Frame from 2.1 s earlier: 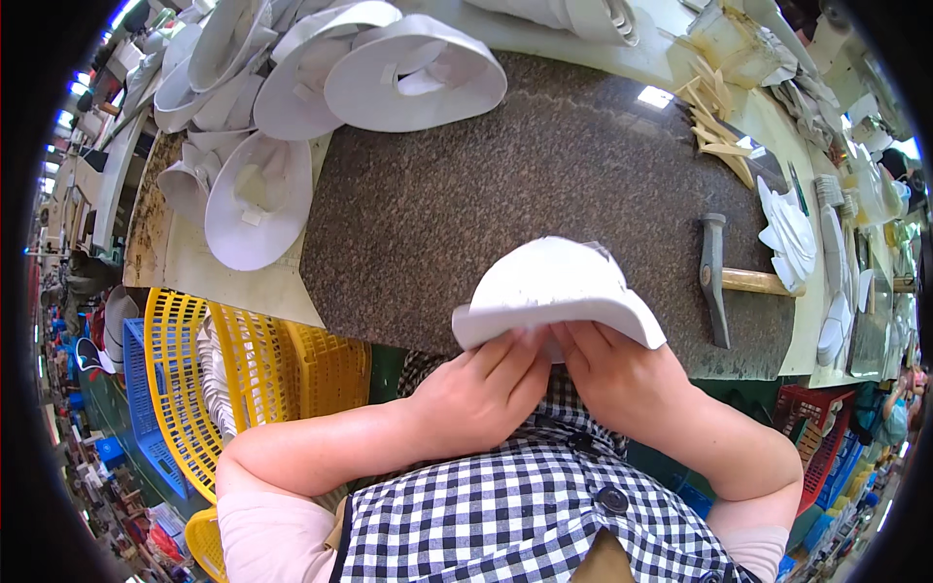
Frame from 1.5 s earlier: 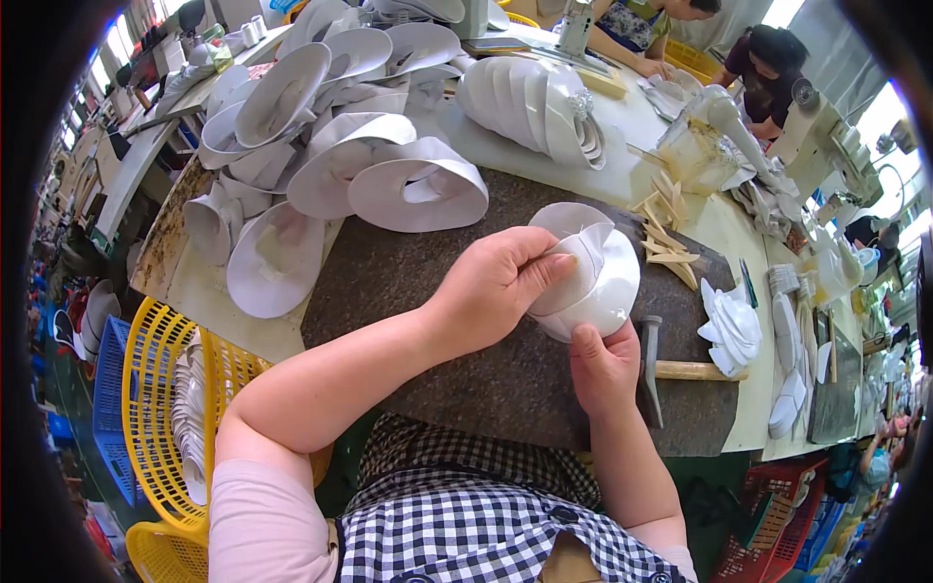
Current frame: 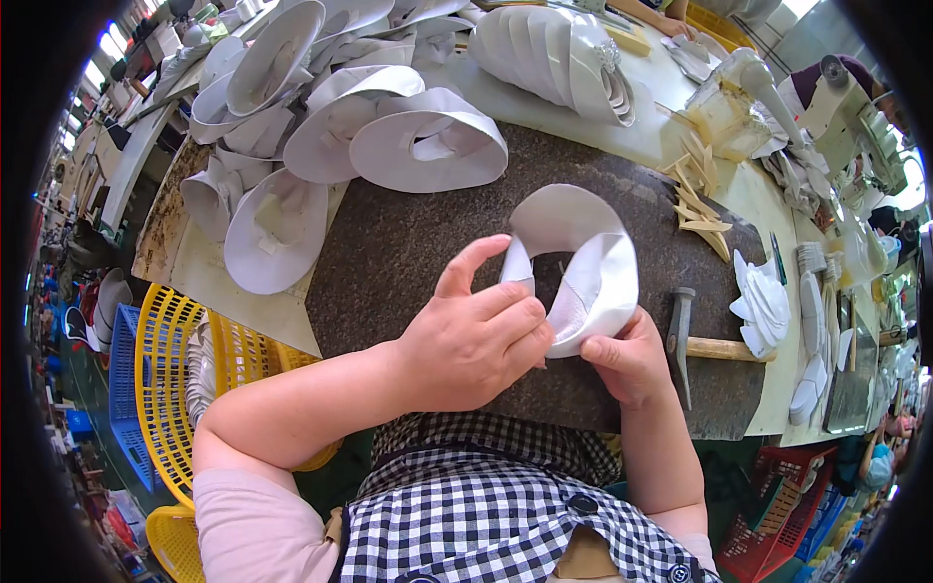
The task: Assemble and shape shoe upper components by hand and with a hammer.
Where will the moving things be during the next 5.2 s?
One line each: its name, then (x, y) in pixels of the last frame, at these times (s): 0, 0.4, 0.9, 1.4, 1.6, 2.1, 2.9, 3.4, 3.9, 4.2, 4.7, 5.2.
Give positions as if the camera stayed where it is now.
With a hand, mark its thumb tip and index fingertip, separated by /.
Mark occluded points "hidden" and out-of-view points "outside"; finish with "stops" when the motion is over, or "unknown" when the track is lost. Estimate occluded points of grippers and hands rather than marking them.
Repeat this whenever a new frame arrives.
white glossy shoe upper: (574, 268) (595, 253) (573, 262) (565, 263) (565, 263) (567, 262) (557, 271) (536, 270) (540, 258) (577, 257) (567, 277) (631, 251)
left hand: (538, 352)/(533, 335) (554, 331)/(571, 301) (520, 330)/(536, 310) (529, 350)/(510, 352) (539, 358)/(505, 356) (546, 355)/(521, 350) (544, 362)/(518, 358) (537, 350)/(510, 363) (511, 222)/(540, 237) (534, 264)/(545, 261) (532, 276)/(536, 270) (604, 302)/(611, 279)
right hand: (582, 343)/(574, 302) (588, 315)/(584, 286) (578, 316)/(566, 299) (558, 332)/(555, 308) (556, 336)/(553, 312) (556, 339)/(551, 313) (568, 322)/(568, 293) (558, 323)/(574, 287) (495, 352)/(511, 310) (538, 329)/(544, 290) (543, 331)/(533, 301) (616, 299)/(615, 266)

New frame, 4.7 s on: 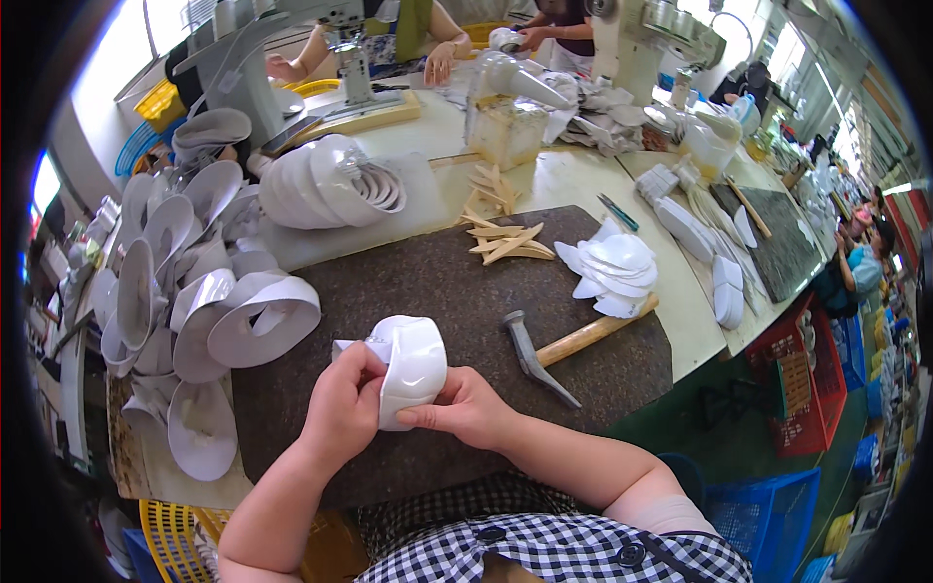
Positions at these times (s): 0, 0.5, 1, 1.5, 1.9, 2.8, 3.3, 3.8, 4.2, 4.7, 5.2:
white glossy shoe upper: (402, 367) (426, 323) (415, 336) (385, 383) (386, 389) (366, 389) (384, 387) (402, 374) (378, 392) (387, 397) (379, 407)
left hand: (379, 380)/(378, 375) (424, 377)/(408, 362) (411, 377)/(400, 362) (376, 452)/(381, 435) (407, 467)/(406, 439) (374, 442)/(347, 403) (342, 406)/(328, 366) (347, 380)/(348, 351) (285, 358)/(304, 342) (343, 352)/(354, 338) (324, 338)/(340, 341)
right hand: (401, 420)/(387, 400) (443, 364)/(433, 337) (444, 373)/(424, 352) (439, 439)/(430, 418) (438, 450)/(433, 436) (440, 435)/(437, 413) (384, 399)/(352, 357) (414, 385)/(391, 341) (421, 401)/(411, 388) (414, 426)/(405, 410) (429, 458)/(421, 449)

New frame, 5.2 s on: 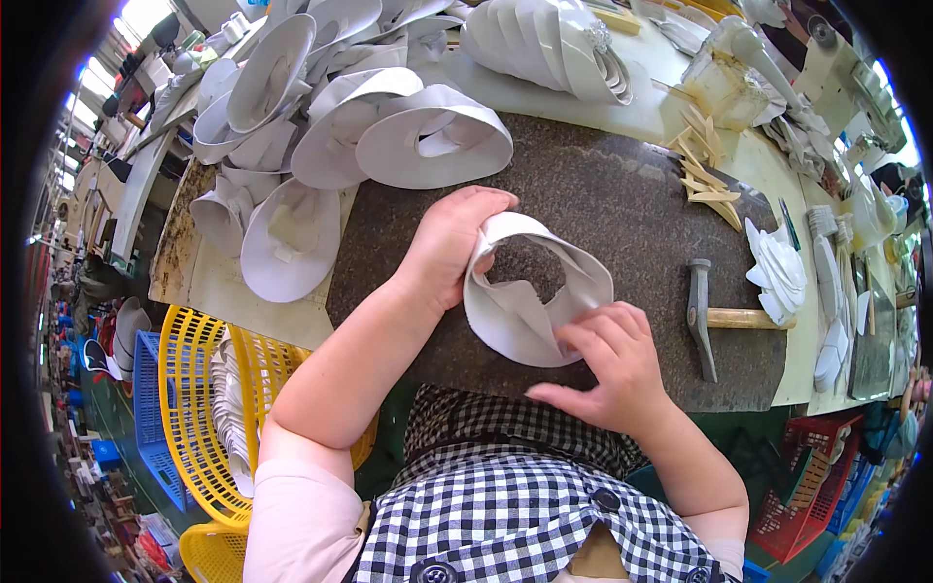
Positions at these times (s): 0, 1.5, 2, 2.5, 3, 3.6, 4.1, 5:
white glossy shoe upper: (536, 289) (544, 295) (545, 295) (528, 295) (526, 296) (538, 294) (550, 293) (568, 297)
left hand: (506, 188)/(518, 200) (498, 334)/(525, 334) (510, 327)/(518, 323) (496, 341)/(516, 310) (502, 353)/(514, 316) (507, 353)/(534, 313) (518, 329)/(542, 312) (495, 377)/(510, 330)
right hand: (560, 366)/(559, 352) (564, 356)/(549, 323) (547, 375)/(547, 326) (538, 360)/(527, 334) (534, 360)/(522, 337) (546, 342)/(552, 314) (573, 330)/(559, 314) (588, 365)/(563, 350)

